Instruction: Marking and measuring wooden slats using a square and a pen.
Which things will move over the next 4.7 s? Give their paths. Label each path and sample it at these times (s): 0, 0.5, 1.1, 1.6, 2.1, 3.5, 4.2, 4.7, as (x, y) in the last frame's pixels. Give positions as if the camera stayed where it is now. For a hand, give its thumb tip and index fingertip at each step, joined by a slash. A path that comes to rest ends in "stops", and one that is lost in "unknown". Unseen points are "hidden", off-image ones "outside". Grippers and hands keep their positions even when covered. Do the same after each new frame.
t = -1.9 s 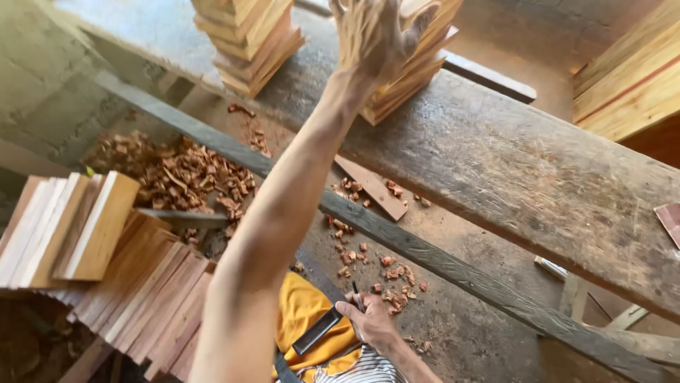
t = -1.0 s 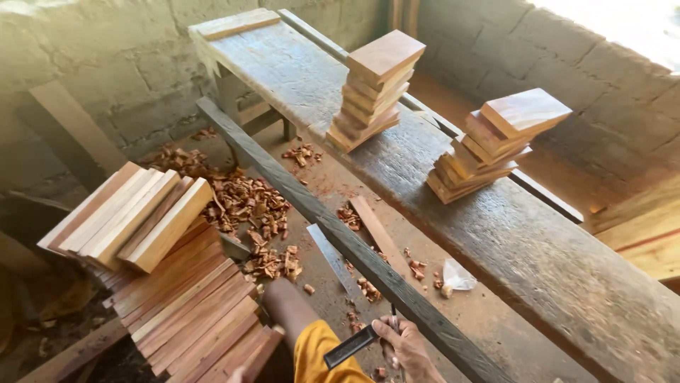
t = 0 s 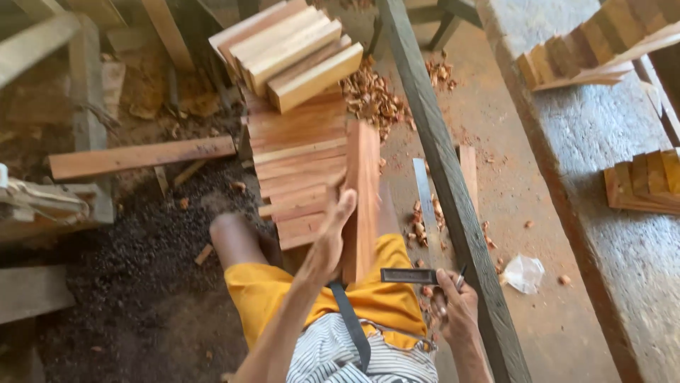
try square with steel blade and black handle: (430, 229) (425, 234) (400, 195) (350, 195) (315, 183) (319, 181) stops
pen with black cap: (459, 282) (458, 289) (433, 256) (385, 251) (353, 229) (355, 226) stops
reddish-brown wooden slat: (361, 200) (358, 191) (313, 205) (310, 212) (322, 201) (330, 200) (327, 197) (323, 199)
left hand: (348, 198)/(361, 179) (370, 217)/(332, 183) (321, 223)/(318, 206) (334, 212)/(328, 191) (330, 230)/(319, 189) (338, 245)/(337, 207) (324, 237)/(334, 215) (324, 236)/(330, 215)
right hand: (443, 277)/(436, 282) (441, 282)/(434, 287) (411, 255)/(409, 256) (368, 244)/(366, 245) (337, 231)/(334, 233) (340, 226)/(340, 233) (337, 223)/(335, 228) (336, 221)/(333, 226)

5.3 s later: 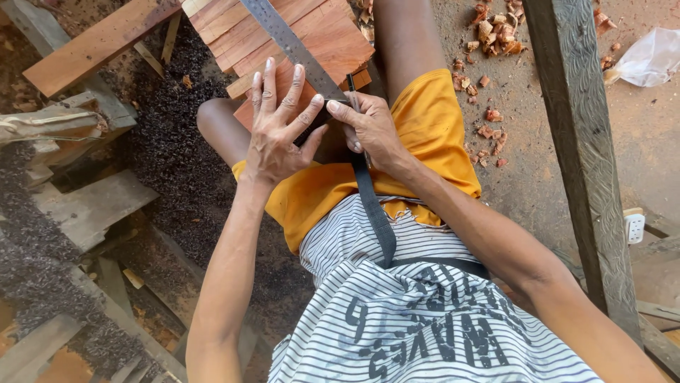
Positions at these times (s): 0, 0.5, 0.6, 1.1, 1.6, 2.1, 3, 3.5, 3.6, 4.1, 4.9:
try square with steel blade and black handle: (297, 55) (295, 51) (293, 55) (284, 44) (282, 47) (408, 6) (360, 135) (354, 124) (353, 122) (352, 118) (351, 116)
pen with black cap: (355, 101) (391, 82) (399, 77) (327, 52) (373, 88) (492, 70) (413, 141) (381, 31) (382, 31) (379, 28) (403, 27)
reddish-brown wooden slat: (305, 78) (302, 74) (302, 77) (292, 75) (297, 78) (297, 67) (304, 95) (311, 81) (311, 80) (310, 77) (304, 81)
left hand: (324, 128)/(322, 98) (321, 127)/(321, 99) (320, 126)/(319, 99) (321, 129)/(318, 101) (318, 133)/(315, 102) (288, 122)/(261, 54) (333, 149)/(326, 116) (286, 91)/(271, 74) (291, 93)/(273, 74) (293, 92)/(270, 65) (292, 90)/(270, 65)
right hand: (334, 104)/(331, 111) (346, 94)/(338, 106) (382, 72)/(361, 87) (314, 48)/(309, 37) (352, 89)/(368, 107) (459, 81)/(456, 53) (381, 133)/(376, 117) (352, 39)/(349, 39) (351, 39)/(346, 38) (347, 36)/(343, 34) outside/(387, 9)

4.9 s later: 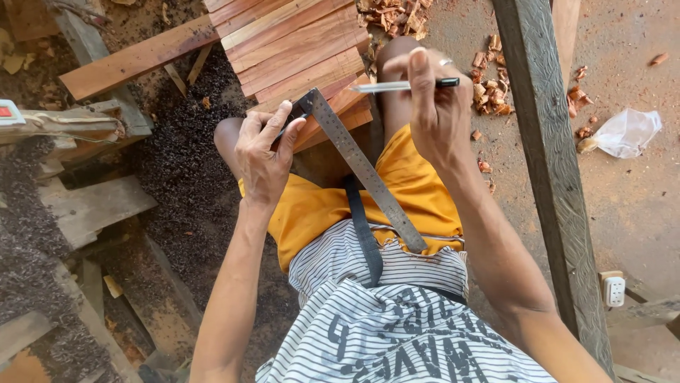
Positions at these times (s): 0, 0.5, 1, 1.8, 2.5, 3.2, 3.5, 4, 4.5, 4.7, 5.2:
try square with steel blade and black handle: (352, 151) (350, 149) (337, 121) (477, 94) (343, 104) (316, 100) (320, 97) (317, 95) (313, 91) (311, 92) (304, 95)
pen with black cap: (405, 85) (368, 117) (437, 144) (408, 167) (390, 181) (380, 161) (383, 164) (384, 163) (380, 159) (380, 158) (399, 123)
reddish-brown wooden slat: (314, 117) (314, 117) (320, 124) (323, 123) (322, 128) (320, 144) (321, 142) (319, 139) (318, 138) (316, 136) (312, 136)
left hand: (302, 123)/(286, 99) (302, 123)/(286, 99) (283, 109)/(268, 93) (299, 151)/(299, 133) (349, 170)/(320, 112) (333, 172)/(339, 147) (333, 167)/(339, 141) (333, 165)/(337, 138) (334, 169)/(336, 138) (335, 169)/(336, 137) (335, 175)/(334, 143)
right hand: (414, 61)/(393, 68) (349, 105)/(347, 101) (413, 118)/(405, 132) (450, 158)/(434, 152) (373, 159)/(369, 162) (357, 168)/(356, 171) (361, 167)/(358, 170) (362, 166)/(359, 170) (359, 163)/(355, 166) (359, 162)/(355, 165) (406, 109)/(385, 108)

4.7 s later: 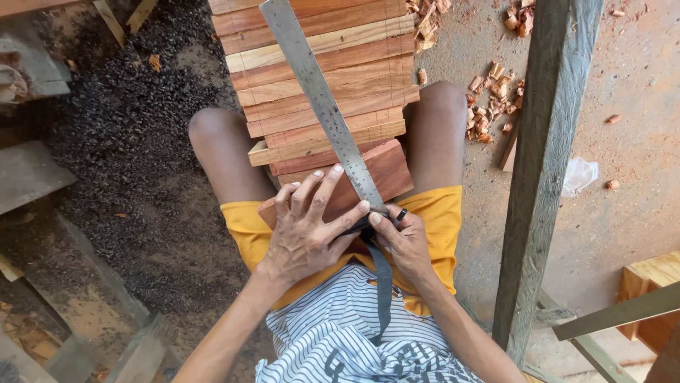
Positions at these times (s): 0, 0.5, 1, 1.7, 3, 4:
try square with steel blade and black handle: (337, 130) (338, 149) (347, 156) (518, 171) (376, 160) (380, 148)
pen with black cap: (398, 218) (452, 223) (419, 230) (526, 237) (407, 206) (446, 194)
reddish-brown wooden slat: (337, 188) (334, 192) (339, 198) (343, 189) (333, 204) (331, 192)
left hand: (354, 232)/(367, 206) (355, 244)/(366, 215) (355, 245)/(368, 218) (379, 219)/(367, 148) (374, 246)/(387, 205) (366, 229)/(382, 208)
right hand: (375, 218)/(367, 217) (465, 212)/(439, 199) (411, 227)/(408, 223) (503, 233)/(493, 232) (383, 211)/(379, 216) (453, 188)/(439, 181)

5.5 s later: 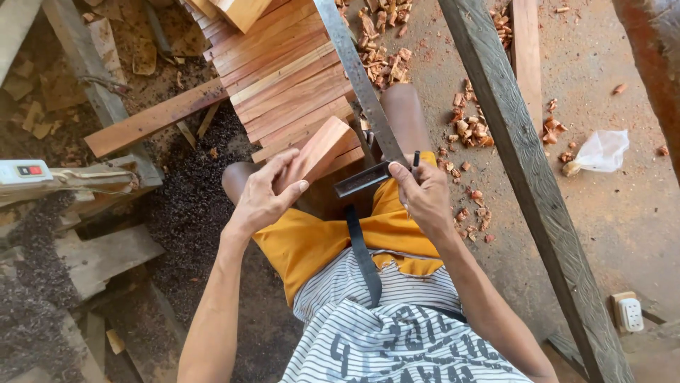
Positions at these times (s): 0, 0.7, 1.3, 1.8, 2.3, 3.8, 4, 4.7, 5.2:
try square with steel blade and black handle: (369, 104) (363, 212) (360, 172) (350, 153) (344, 155) stops
pen with black cap: (415, 167) (398, 195) (379, 149) (370, 126) (376, 126) (375, 137) (367, 142) stops
reddish-brown wooden slat: (311, 157) (336, 184) (332, 173) (332, 173) (334, 171) (329, 172) stops
left hand: (305, 182)/(295, 148) (316, 191)/(315, 173) (328, 198)/(325, 187) (310, 176)/(300, 158) (303, 165)/(297, 150) (314, 173)/(307, 163) stops
right hand: (395, 164)/(394, 161) (389, 202)/(388, 197) (361, 163)/(360, 151) (360, 143)/(359, 138) (368, 139)/(365, 134) (362, 137)/(361, 130) (355, 145)/(352, 135) (351, 145)/(347, 137) (348, 145)/(344, 138)

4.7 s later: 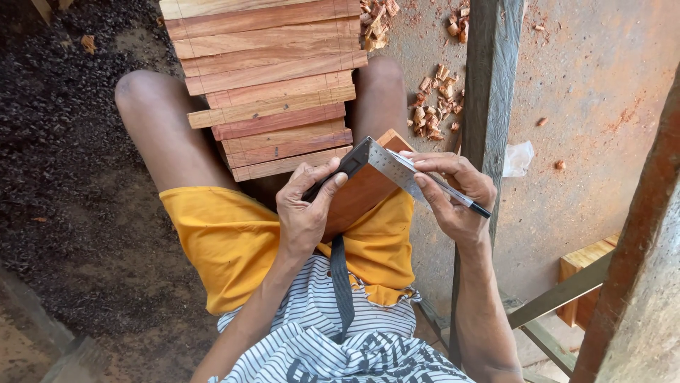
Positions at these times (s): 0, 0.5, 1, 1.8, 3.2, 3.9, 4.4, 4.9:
try square with steel blade and black handle: (393, 169) (392, 169) (393, 170) (410, 181) (422, 104) (344, 52) (343, 46) (346, 41)
pen with black cap: (442, 185) (438, 183) (436, 187) (483, 238) (433, 217) (373, 172) (375, 168) (379, 164)
reddish-brown wooden slat: (364, 188) (363, 188) (364, 189) (370, 189) (329, 142) (310, 144) (312, 140) (316, 137)
left hand: (344, 179)/(337, 160) (342, 178)/(335, 158) (343, 179)/(337, 159) (344, 182)/(339, 165) (321, 158)/(343, 124) (326, 178)/(356, 153) (330, 177)/(357, 152) (331, 174)/(358, 151)
right hand: (419, 176)/(419, 165) (414, 173)/(415, 164) (412, 175)/(414, 163) (479, 209)/(461, 189) (417, 198)/(413, 195) (353, 159)/(346, 151) stops

